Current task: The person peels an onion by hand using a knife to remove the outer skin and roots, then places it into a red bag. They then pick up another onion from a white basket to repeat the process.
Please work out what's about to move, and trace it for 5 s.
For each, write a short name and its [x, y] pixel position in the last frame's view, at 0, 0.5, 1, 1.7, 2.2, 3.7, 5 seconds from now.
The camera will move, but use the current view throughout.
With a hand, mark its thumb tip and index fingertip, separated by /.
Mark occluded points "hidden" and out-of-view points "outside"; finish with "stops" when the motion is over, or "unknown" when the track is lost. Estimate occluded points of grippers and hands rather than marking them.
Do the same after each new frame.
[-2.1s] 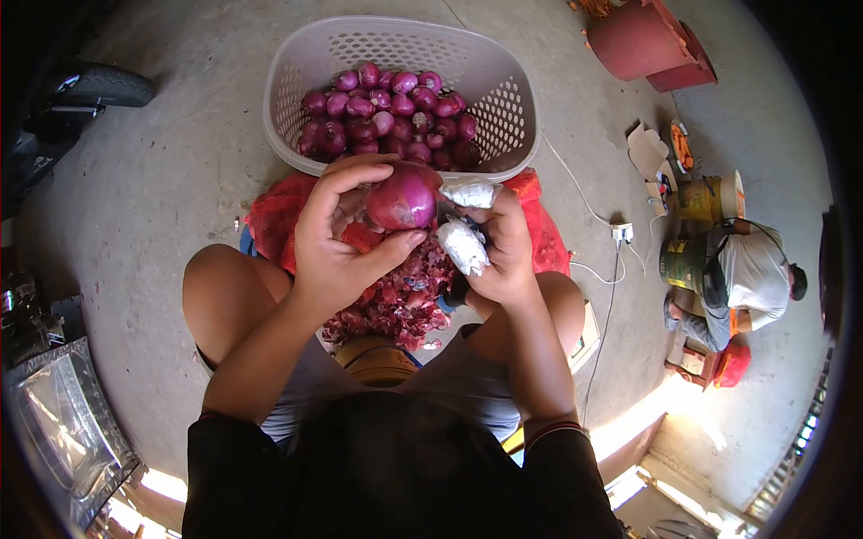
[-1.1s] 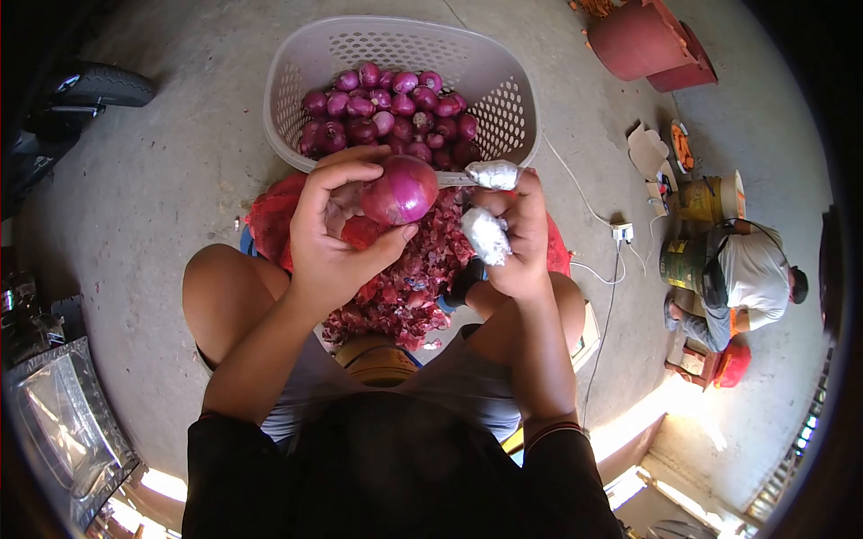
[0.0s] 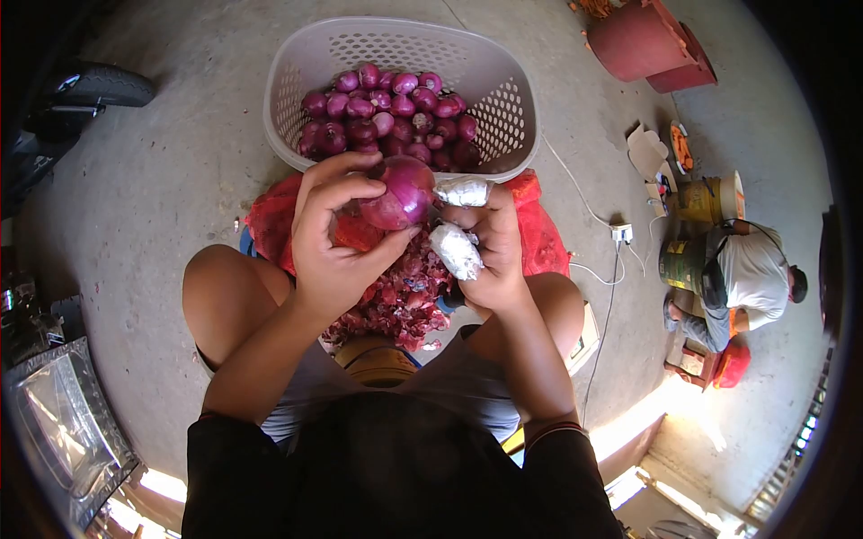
small dark-handled knife: [453, 225] [445, 221] [448, 217] [449, 224] [450, 222] [452, 203] [444, 234]
left hand: [409, 229]/[378, 185] [411, 234]/[379, 180] [414, 238]/[381, 177] [411, 235]/[378, 168] [410, 235]/[380, 170] [400, 224]/[376, 192] [372, 183]/[388, 156]
right hand: [427, 244]/[452, 190] [424, 243]/[445, 192] [431, 236]/[447, 198] [427, 249]/[455, 195] [430, 240]/[449, 199] [434, 223]/[453, 182] [426, 258]/[456, 203]

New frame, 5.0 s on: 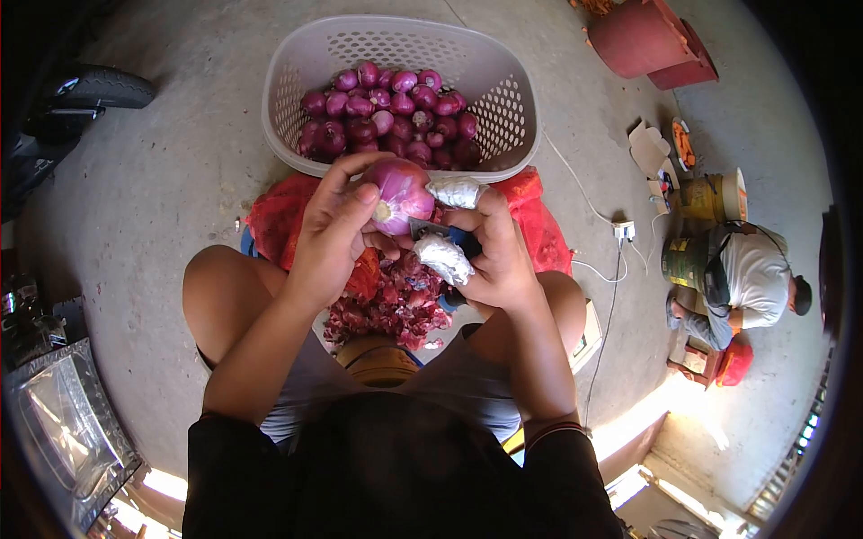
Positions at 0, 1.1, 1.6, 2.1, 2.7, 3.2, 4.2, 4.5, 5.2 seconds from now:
red onion: [398, 195] [399, 208] [396, 208] [392, 206] [384, 208] [386, 216] [386, 224] stops
small dark-handled knife: [442, 233] [449, 233] [455, 228] [453, 238] [459, 227] [432, 216] [434, 221] [436, 228] [439, 228]
left hand: [367, 183]/[385, 155] [378, 187]/[395, 171] [377, 185]/[398, 175] [362, 173]/[400, 170] [368, 202]/[393, 168] [384, 224]/[396, 175] [382, 231]/[401, 183] [376, 234]/[401, 183] [383, 243]/[403, 181]
right hand: [424, 258]/[454, 202] [428, 257]/[456, 196] [435, 247]/[435, 208] [429, 259]/[451, 200] [436, 246]/[455, 202] [445, 236]/[444, 196] [418, 243]/[434, 208] [420, 250]/[436, 207] [419, 252]/[435, 204]

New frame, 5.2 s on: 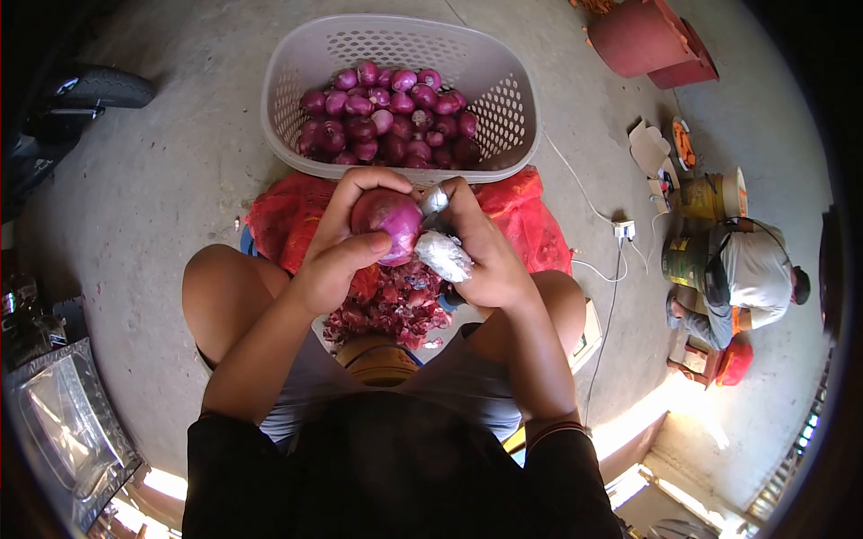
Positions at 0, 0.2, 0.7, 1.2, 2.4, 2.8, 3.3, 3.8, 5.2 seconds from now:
left hand: [382, 243]/[402, 181] [386, 243]/[402, 181] [371, 226]/[388, 167] [388, 238]/[395, 178] [389, 234]/[389, 172] [399, 240]/[393, 174] [385, 228]/[389, 169] [376, 221]/[395, 169] [376, 216]/[383, 163]
right hand: [418, 252]/[434, 204] [421, 251]/[435, 205] [415, 265]/[436, 212] [412, 247]/[441, 199] [415, 248]/[438, 206] [423, 255]/[431, 208] [434, 272]/[433, 223] [414, 252]/[433, 211] [416, 256]/[424, 216]

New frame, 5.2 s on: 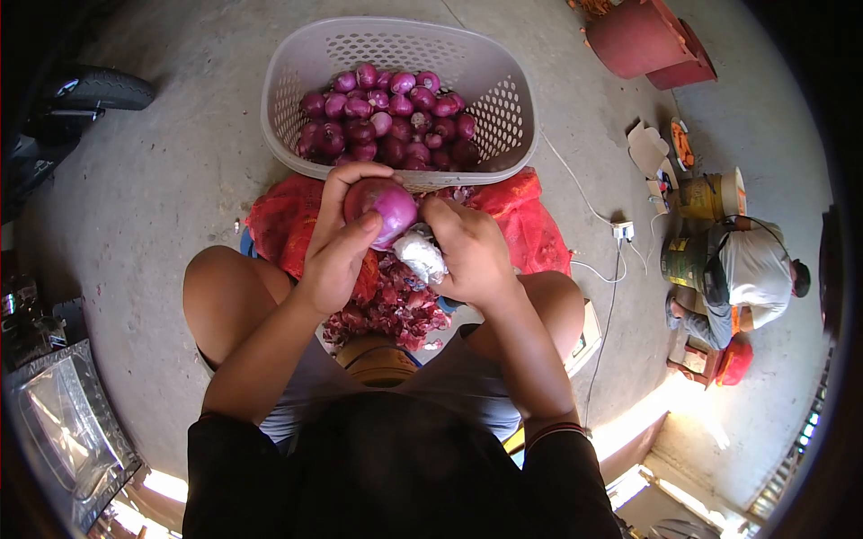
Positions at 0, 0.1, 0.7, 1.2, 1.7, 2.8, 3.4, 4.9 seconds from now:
red onion: [380, 212] [382, 214] [379, 209] [373, 203] [374, 196] [362, 179] [372, 177] [378, 222]
small dark-handled knife: [422, 229] [424, 234] [428, 223] [415, 228] [430, 218] [423, 212] [429, 193] [437, 246]
left hand: [375, 218]/[382, 165] [371, 219]/[384, 167] [364, 212]/[377, 160] [366, 211]/[362, 157] [352, 198]/[360, 149] [344, 191]/[344, 139] [374, 185]/[365, 142] [361, 205]/[384, 169]
right hand: [415, 258]/[423, 218] [414, 259]/[424, 221] [402, 247]/[431, 212] [405, 250]/[415, 218] [403, 240]/[435, 204] [427, 242]/[426, 202] [455, 233]/[441, 187] [427, 273]/[431, 212]

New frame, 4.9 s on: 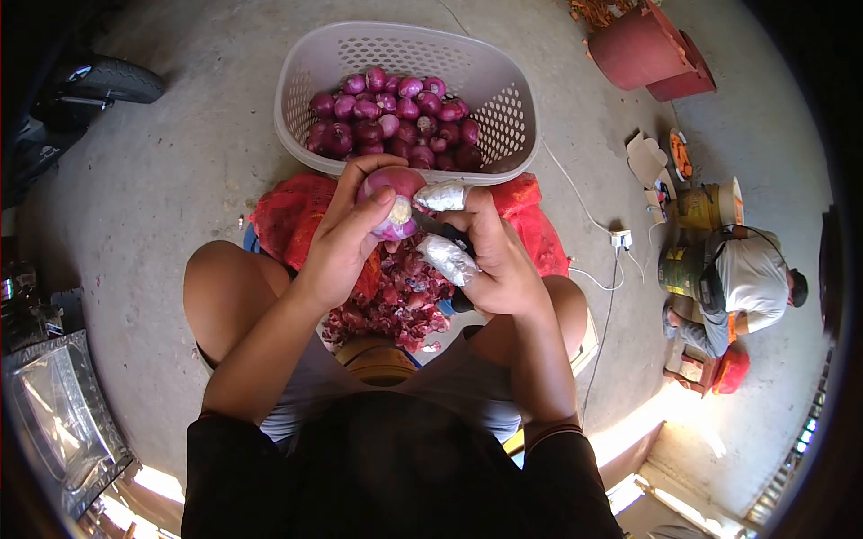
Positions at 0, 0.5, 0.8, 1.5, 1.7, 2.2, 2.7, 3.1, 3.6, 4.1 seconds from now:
small dark-handled knife: [445, 230] [445, 221] [464, 208] [449, 232] [449, 231] [466, 205] [457, 231] [451, 222] [474, 217] [455, 231]
left hand: [378, 185]/[399, 157] [382, 186]/[402, 158] [383, 190]/[407, 164] [396, 196]/[408, 171] [400, 198]/[410, 177] [398, 203]/[413, 171] [403, 206]/[410, 170] [401, 204]/[413, 168] [391, 199]/[405, 169] [396, 200]/[413, 177]
right hand: [435, 257]/[441, 198] [441, 249]/[439, 201] [449, 233]/[461, 179] [452, 265]/[439, 205] [452, 259]/[441, 206] [457, 232]/[459, 184] [445, 255]/[456, 193] [447, 250]/[448, 198] [446, 234]/[469, 179] [443, 258]/[453, 201]

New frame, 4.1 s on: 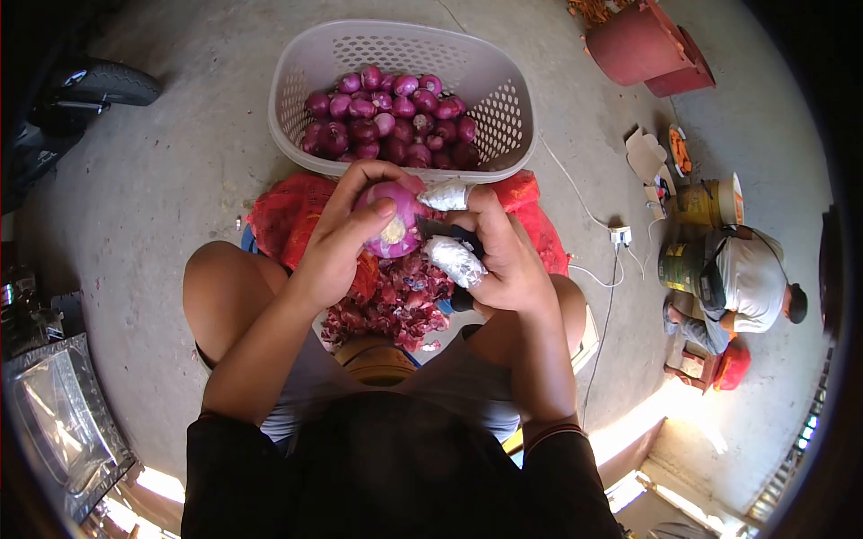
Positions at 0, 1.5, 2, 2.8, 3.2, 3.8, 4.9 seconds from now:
left hand: [387, 202]/[405, 177] [382, 198]/[406, 187] [390, 204]/[410, 193] [381, 204]/[403, 187] [397, 221]/[403, 188] [406, 216]/[404, 185] [404, 223]/[398, 174]
right hand: [438, 260]/[447, 201] [445, 268]/[432, 209] [437, 269]/[431, 210] [427, 257]/[426, 211] [433, 264]/[428, 207] [430, 266]/[434, 196] [437, 252]/[454, 186]

